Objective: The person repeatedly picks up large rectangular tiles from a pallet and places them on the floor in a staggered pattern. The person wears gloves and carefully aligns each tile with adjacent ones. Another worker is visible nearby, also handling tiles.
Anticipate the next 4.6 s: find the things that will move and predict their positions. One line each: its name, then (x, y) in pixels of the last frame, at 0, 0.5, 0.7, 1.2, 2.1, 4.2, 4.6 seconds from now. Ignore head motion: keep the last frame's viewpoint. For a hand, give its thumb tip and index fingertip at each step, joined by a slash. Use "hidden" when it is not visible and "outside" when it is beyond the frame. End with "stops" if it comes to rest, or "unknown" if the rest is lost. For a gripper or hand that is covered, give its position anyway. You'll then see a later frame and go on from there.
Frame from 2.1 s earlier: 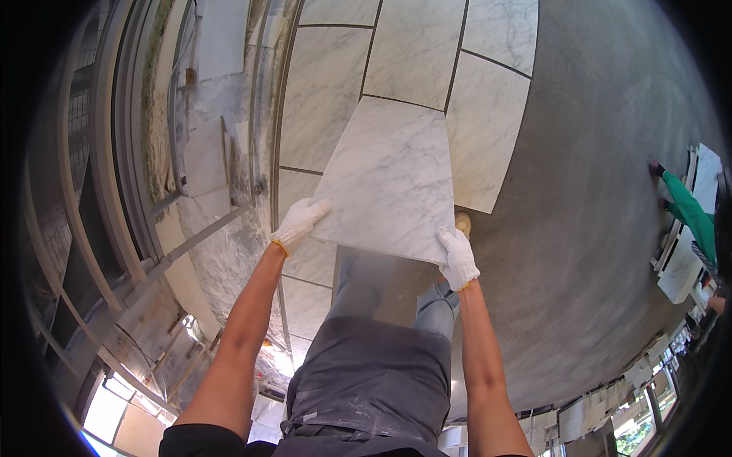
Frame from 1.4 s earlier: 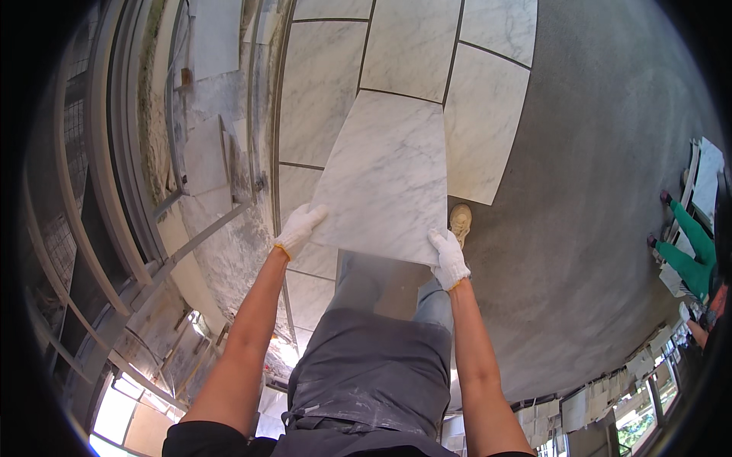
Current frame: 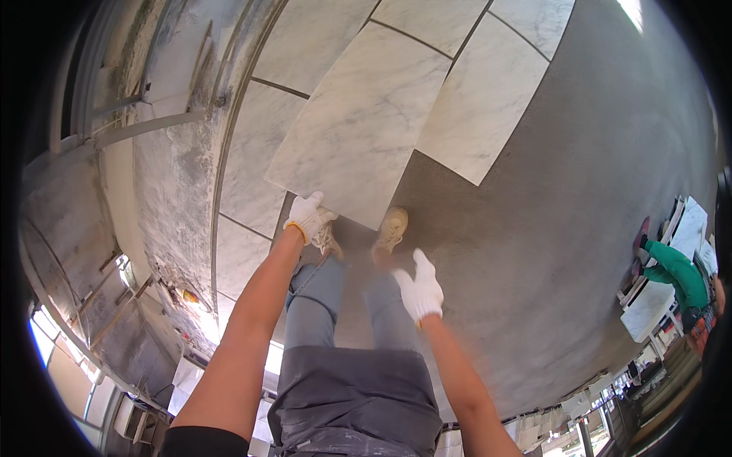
white marble tile: (364, 120) (380, 113) (378, 116) (381, 109) (356, 117) hidden hidden
left hand: (321, 192)/(319, 193) (351, 198)/(345, 194) (351, 204)/(342, 196) (337, 180)/(338, 183) (257, 241)/(264, 234) (647, 151)/(642, 151) (635, 167)/(628, 161)
right hand: (398, 269)/(421, 254) (436, 327)/(446, 306) (433, 326)/(443, 303) (425, 324)/(437, 303) (444, 312)/(451, 307) (492, 283)/(489, 280) (603, 287)/(601, 286)

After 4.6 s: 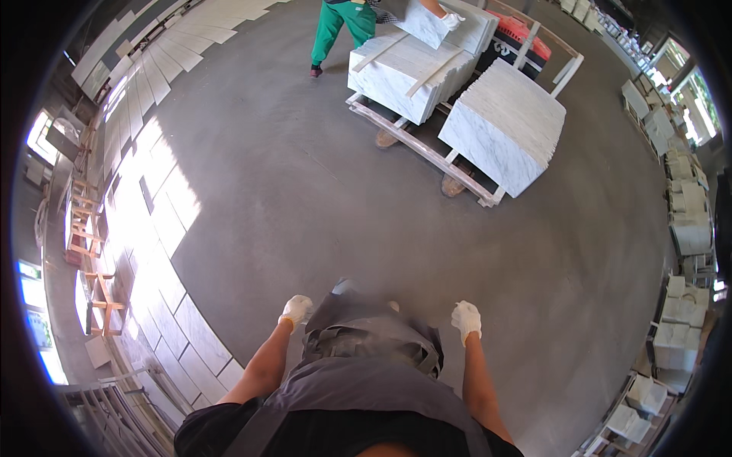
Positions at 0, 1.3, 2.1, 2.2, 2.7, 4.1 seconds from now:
white marble tile: (387, 91) (387, 91) (390, 91) (388, 90) (385, 90) (373, 107)
left hand: (311, 303)/(312, 302) (304, 189)/(304, 194) (342, 71)/(331, 74) (344, 69)/(333, 74) (337, 72)/(330, 76) (296, 88)/(295, 90)
right hand: (458, 304)/(458, 305) (450, 229)/(448, 232) (461, 141)/(457, 152) (460, 141)/(458, 151) (456, 147)/(458, 157) (445, 164)/(447, 167)

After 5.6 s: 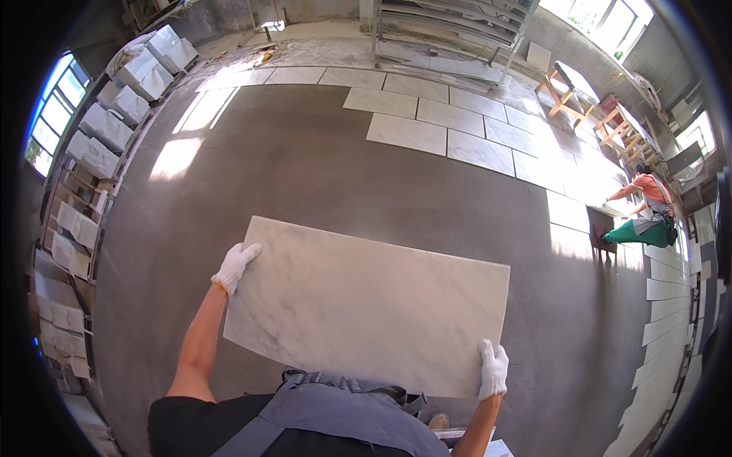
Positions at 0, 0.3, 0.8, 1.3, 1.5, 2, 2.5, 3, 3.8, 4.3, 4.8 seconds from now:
white marble tile: (368, 308) (333, 254) (296, 199) (285, 147) (287, 124) (264, 91) (271, 87) (268, 92) (287, 91) (301, 90) (305, 94)
left hand: (261, 242)/(261, 244) (211, 253)/(216, 256) (190, 252)/(196, 258) (194, 165)/(198, 177) (202, 144)/(204, 156) (210, 83)/(212, 88) (223, 73)/(225, 77) (243, 68)/(243, 75) (259, 64)/(257, 71) (281, 69)/(283, 73) (294, 71)/(289, 75)
right hand: (486, 342)/(484, 342) (444, 242)/(448, 250) (374, 147)/(388, 158) (386, 109)/(389, 126) (377, 89)/(383, 108) (346, 90)/(350, 106) (336, 97)/(342, 113) (320, 116)/(324, 130) (333, 120)/(339, 129) (296, 95)/(291, 101) (298, 107)/(294, 111)

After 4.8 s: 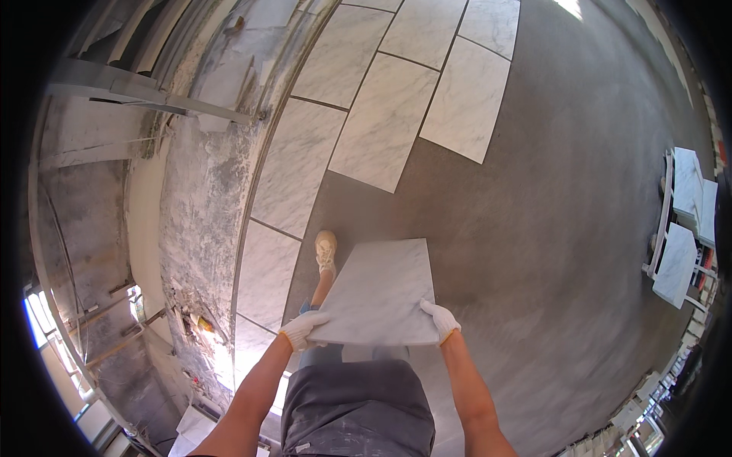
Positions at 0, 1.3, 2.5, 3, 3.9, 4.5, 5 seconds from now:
white marble tile: (380, 289) (340, 240) (336, 219) (335, 225) (344, 246) (370, 258) (388, 240)
left hand: (325, 316)/(331, 321) (288, 252)/(293, 255) (285, 250)/(303, 252) (318, 257)/(326, 264) (323, 261)/(325, 262) (355, 312)/(356, 309) (365, 299)/(364, 300)
right hand: (421, 301)/(413, 305) (387, 278)/(380, 277) (373, 266)/(368, 272) (445, 177)/(454, 162) (435, 354)/(447, 335) (450, 362)/(466, 343) (470, 369)/(490, 347)

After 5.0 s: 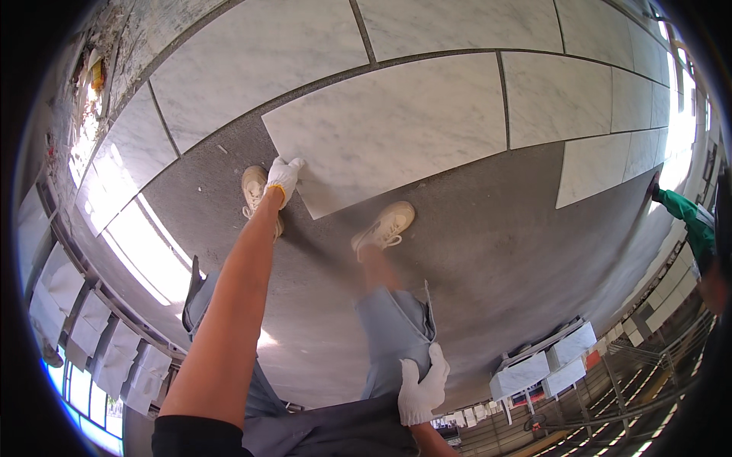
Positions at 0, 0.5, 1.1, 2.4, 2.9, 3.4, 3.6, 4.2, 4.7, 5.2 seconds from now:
white marble tile: (389, 126) (395, 122) (399, 124) (473, 79) (473, 79) hidden hidden hidden hidden hidden
left hand: (301, 160)/(295, 159) (300, 146)/(289, 150) (302, 150)/(291, 153) (233, 90)/(234, 84) (466, 64)/(448, 56) (604, 77)/(594, 70) (616, 174)/(608, 162) (624, 175)/(624, 168) (622, 261)/(619, 255) (638, 256)/(634, 245)
right hand: (406, 362)/(435, 348) (421, 373)/(448, 355) (424, 370)/(452, 352) (374, 339)/(369, 340) (409, 272)/(402, 261) (418, 229)/(413, 225) (406, 223)/(391, 212) (519, 286)/(511, 281) (515, 277)/(510, 273) (542, 313)/(539, 308)

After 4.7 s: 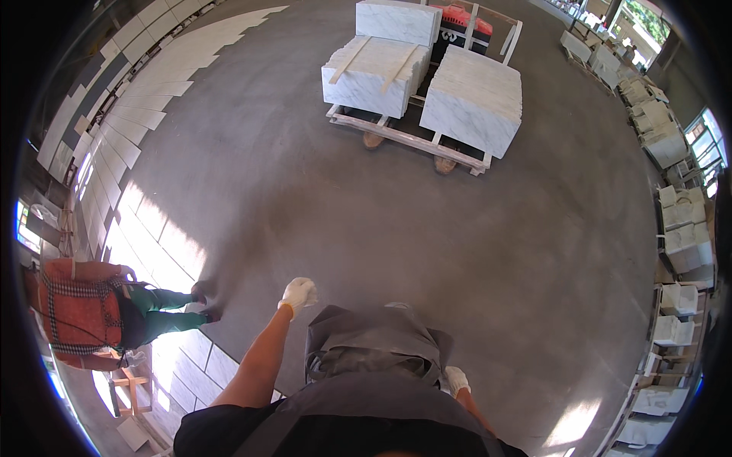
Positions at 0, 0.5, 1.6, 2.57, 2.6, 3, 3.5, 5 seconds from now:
left hand: (313, 286)/(314, 285) (314, 360)/(314, 359) (275, 323)/(278, 325) (268, 262)/(272, 264) (267, 258)/(271, 261) (286, 165)/(285, 172) (354, 64)/(350, 67) (344, 39)/(340, 38)
right hand: (443, 377)/(444, 374) (445, 348)/(444, 348) (432, 308)/(432, 312) (431, 263)/(432, 270) (432, 261)/(433, 268) (433, 213)/(431, 221) (404, 176)/(400, 185) (460, 74)/(480, 74)

